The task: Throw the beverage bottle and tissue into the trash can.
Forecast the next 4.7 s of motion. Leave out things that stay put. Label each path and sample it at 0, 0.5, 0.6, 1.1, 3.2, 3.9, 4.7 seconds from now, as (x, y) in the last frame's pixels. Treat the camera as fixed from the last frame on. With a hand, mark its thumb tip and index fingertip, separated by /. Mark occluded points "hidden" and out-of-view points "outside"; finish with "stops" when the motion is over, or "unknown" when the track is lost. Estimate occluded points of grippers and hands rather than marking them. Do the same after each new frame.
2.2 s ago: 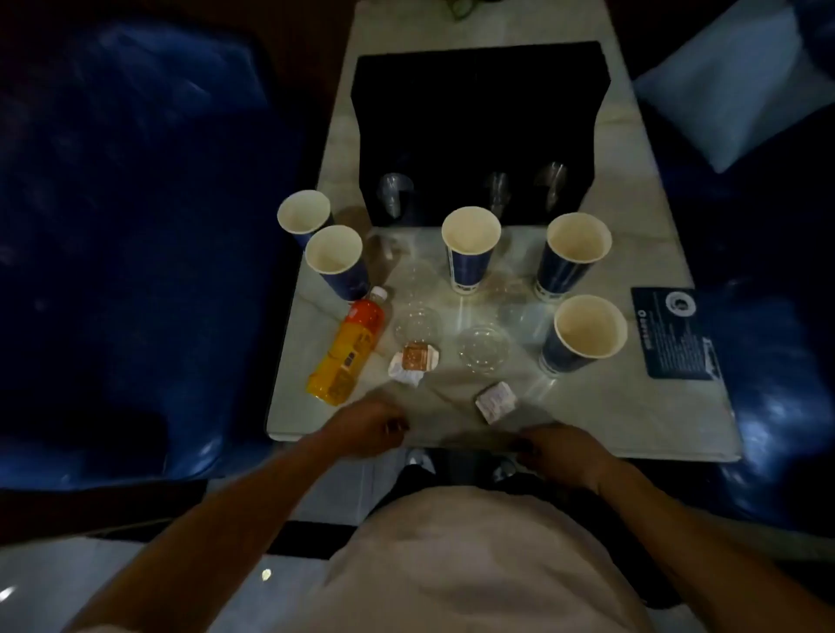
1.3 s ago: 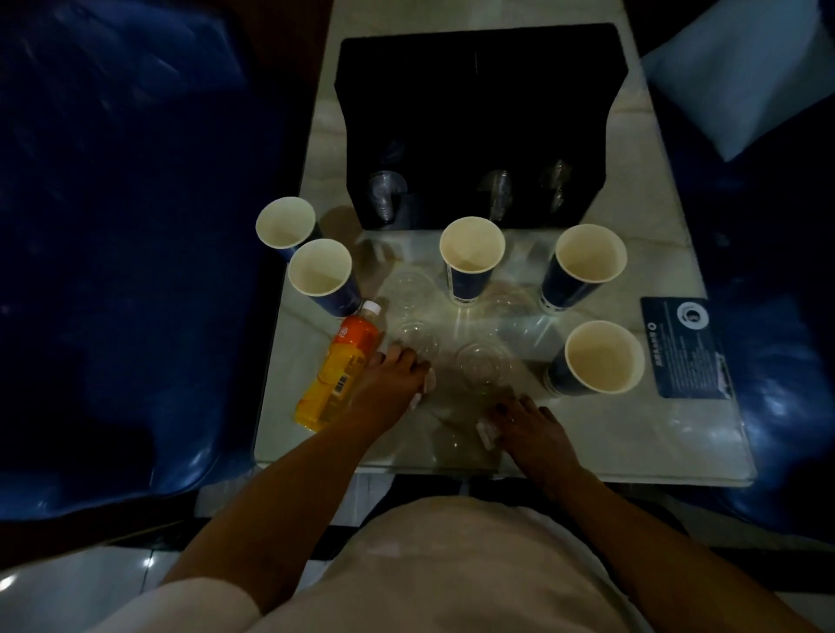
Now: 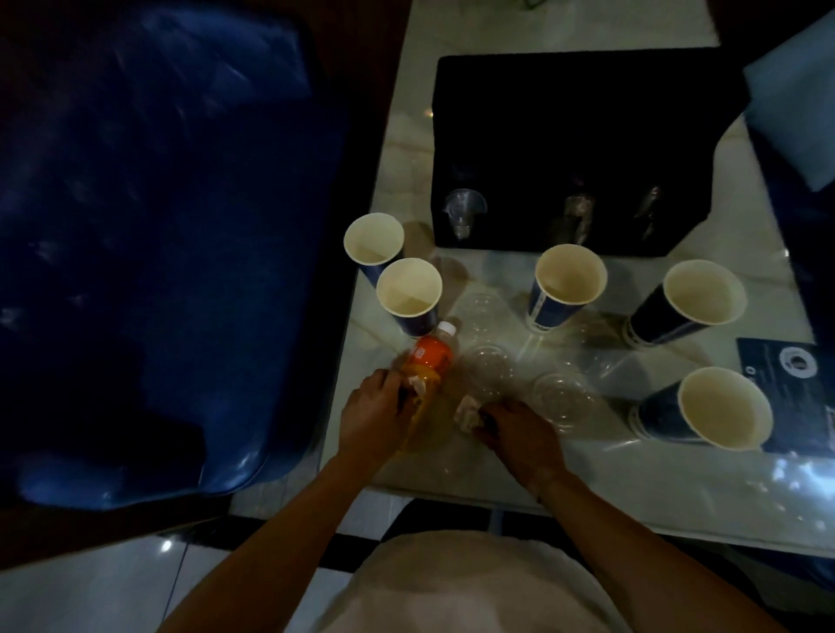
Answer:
orange beverage bottle: (423, 375) (423, 381) (422, 381) (425, 389) (651, 610) (668, 587) (690, 594)
white and brown crumpled tissue: (415, 388) (422, 387) (424, 387) (430, 394) (670, 613) (691, 594) hidden
white folded tissue: (468, 414) (466, 413) (469, 413) (488, 435) outside (679, 629) (661, 590)
left hand: (414, 398)/(402, 381) (425, 394)/(407, 376) (427, 399)/(405, 376) (433, 407)/(410, 380) outside/(673, 624) (699, 607)/(674, 573) (708, 608)/(689, 595)
right hand: (474, 422)/(477, 410) (473, 419)/(476, 406) (474, 420)/(478, 407) (488, 443)/(501, 421) outside outside outside

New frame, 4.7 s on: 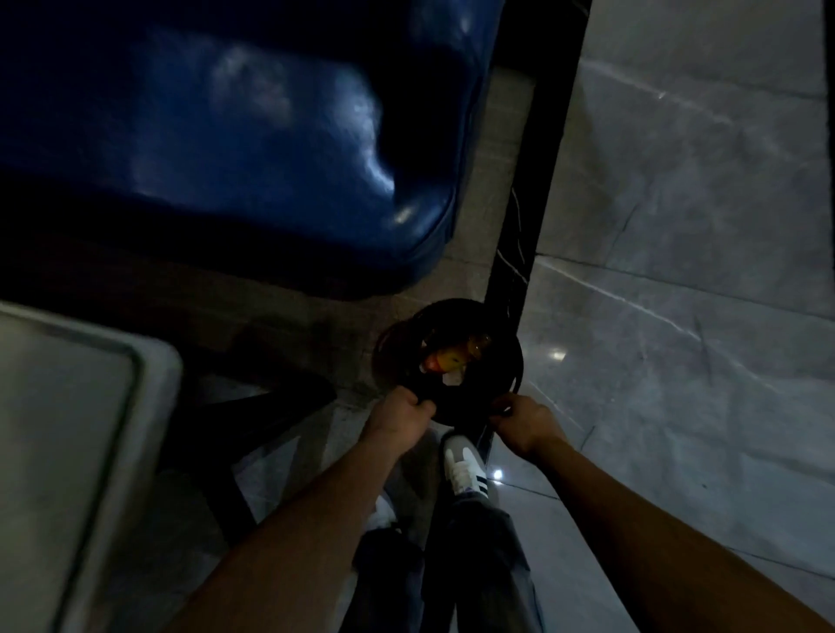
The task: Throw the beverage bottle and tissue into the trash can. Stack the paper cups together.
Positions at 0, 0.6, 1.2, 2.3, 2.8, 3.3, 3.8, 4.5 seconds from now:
left hand: (429, 405)/(418, 417) outside/(372, 617) outside unknown
right hand: (488, 415)/(489, 410) outside/(476, 602) unknown

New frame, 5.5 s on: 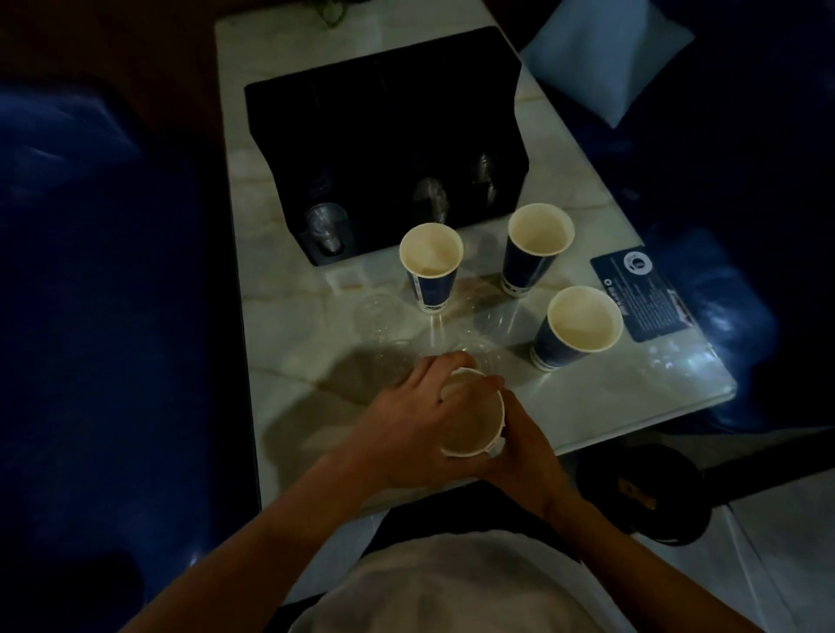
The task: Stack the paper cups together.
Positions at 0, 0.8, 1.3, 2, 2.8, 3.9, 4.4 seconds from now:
blue paper cup: (432, 265) (432, 265) (436, 261) (437, 267) (407, 288) (468, 419) (467, 413)
blue paper cup: (535, 245) (535, 245) (534, 242) (526, 256) (571, 314) (535, 403) (550, 385)
left hand: (497, 464)/(495, 372) (478, 441)/(482, 366) (450, 270)/(452, 221) (452, 286)/(458, 230) (414, 280)/(412, 200) (499, 464)/(498, 382) (497, 469)/(462, 361)
right hand: (455, 458)/(465, 392) (494, 457)/(493, 378) (523, 245)/(518, 201) (516, 265)/(506, 206) (543, 336)/(555, 248) (507, 439)/(519, 371) (511, 416)/(546, 339)

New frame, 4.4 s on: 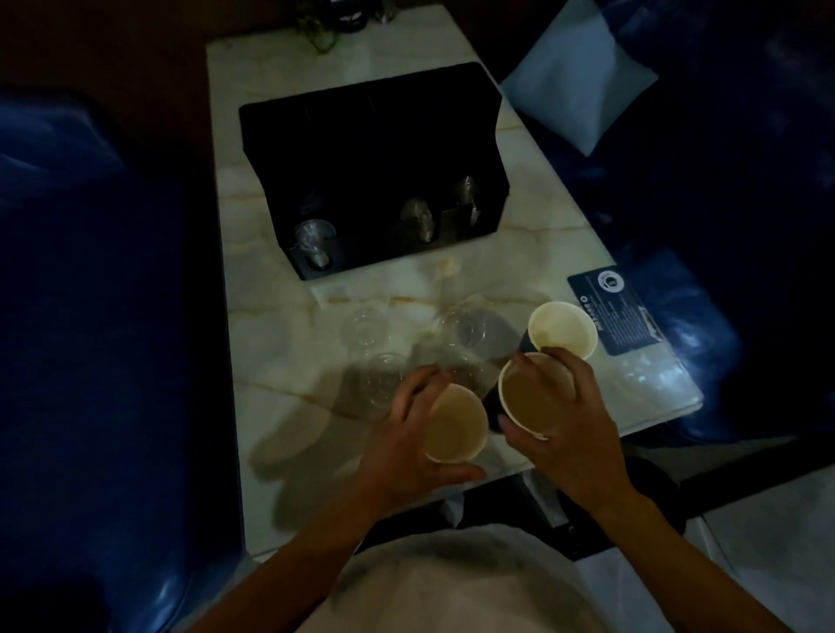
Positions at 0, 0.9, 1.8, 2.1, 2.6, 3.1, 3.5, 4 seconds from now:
blue paper cup: (453, 429) (432, 434) (432, 429) (448, 426) (450, 425) (453, 426) (445, 434) (444, 429)
blue paper cup: (531, 395) (448, 414) (443, 423) (451, 422) (453, 420) (455, 422) hidden hidden
blue paper cup: (560, 334) (560, 334) (560, 334) (560, 334) (548, 339) (535, 308) (469, 382) (449, 417)
left hand: (482, 476)/(448, 371) (471, 458)/(439, 389) (431, 475)/(448, 376) (454, 475)/(454, 381) (453, 473)/(450, 383) (457, 472)/(454, 381) (454, 473)/(447, 393) (452, 472)/(440, 392)
right hand: (495, 423)/(527, 349) (421, 451)/(422, 377) (417, 482)/(444, 372) (460, 420)/(483, 343) (525, 359)/(539, 300) (504, 347)/(512, 255) (443, 446)/(427, 334) (424, 470)/(420, 383)

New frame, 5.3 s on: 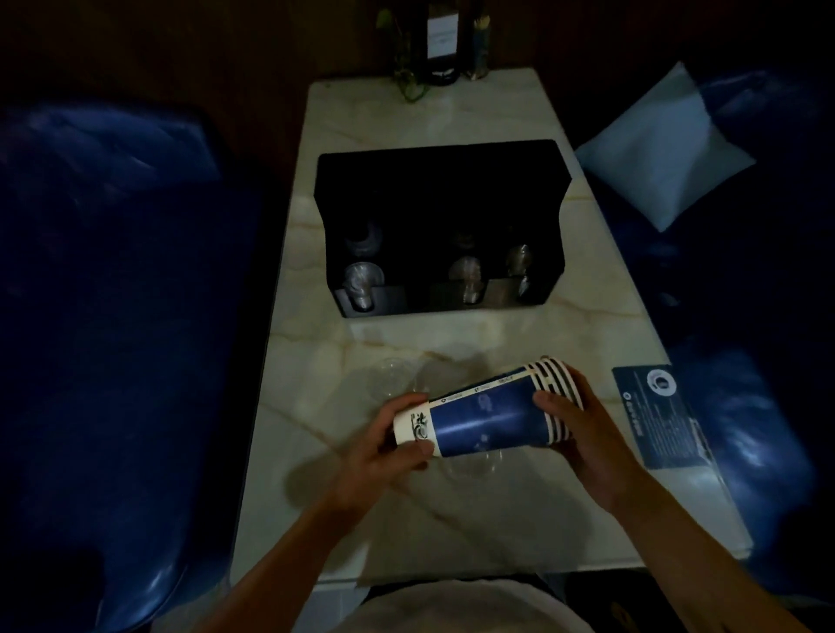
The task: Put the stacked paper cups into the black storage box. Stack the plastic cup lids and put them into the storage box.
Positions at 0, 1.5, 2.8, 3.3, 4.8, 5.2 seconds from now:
blue paper cup: (478, 415) (303, 130) (354, 192) (357, 206) stops
blue paper cup: (509, 409) (325, 136) hidden hidden hidden hidden
left hand: (429, 448)/(426, 401) (284, 108)/(242, 75) (353, 194)/(350, 155) (359, 222)/(356, 184) (419, 473)/(402, 428) (420, 468)/(406, 441)
right hand: (528, 400)/(542, 360) (401, 171)/(410, 145) (407, 173)/(409, 146) (408, 175)/(410, 148) (463, 496)/(458, 445) (473, 512)/(464, 471)

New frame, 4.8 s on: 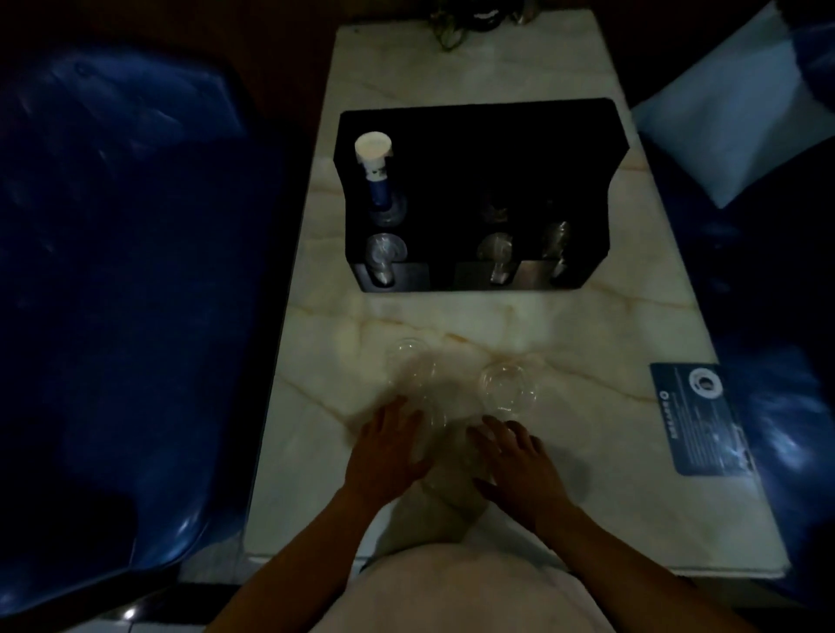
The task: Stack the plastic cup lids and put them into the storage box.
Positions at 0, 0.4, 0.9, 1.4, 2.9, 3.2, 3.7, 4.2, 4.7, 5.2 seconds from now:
clear plastic cup lid: (417, 410) (420, 425) (421, 429) (410, 382) (411, 368) (411, 370) (410, 374) (475, 375) (512, 383) (516, 382)
clear plastic cup lid: (493, 444) (490, 457) (490, 455) (498, 407) (508, 389) (512, 387) (502, 396) stops
clear plastic cup lid: (411, 359) (411, 359) (411, 359) (411, 359) (411, 368) (412, 370) (412, 373) (479, 374) (516, 382) (520, 381)
left hand: (433, 459)/(418, 411) (435, 454)/(421, 424) (430, 467)/(418, 407) (418, 414)/(402, 362) (418, 395)/(407, 349) (419, 397)/(406, 349) (418, 403)/(404, 354) (482, 408)/(478, 357) (513, 410)/(504, 369) (521, 412)/(512, 367)
right hand: (477, 487)/(475, 434) (487, 503)/(480, 460) (490, 488)/(480, 438) (482, 432)/(484, 388) (493, 402)/(509, 363) (494, 403)/(511, 358) (538, 419)/(572, 376) (545, 414)/(576, 374) (546, 408)/(576, 373) (548, 407)/(575, 374)

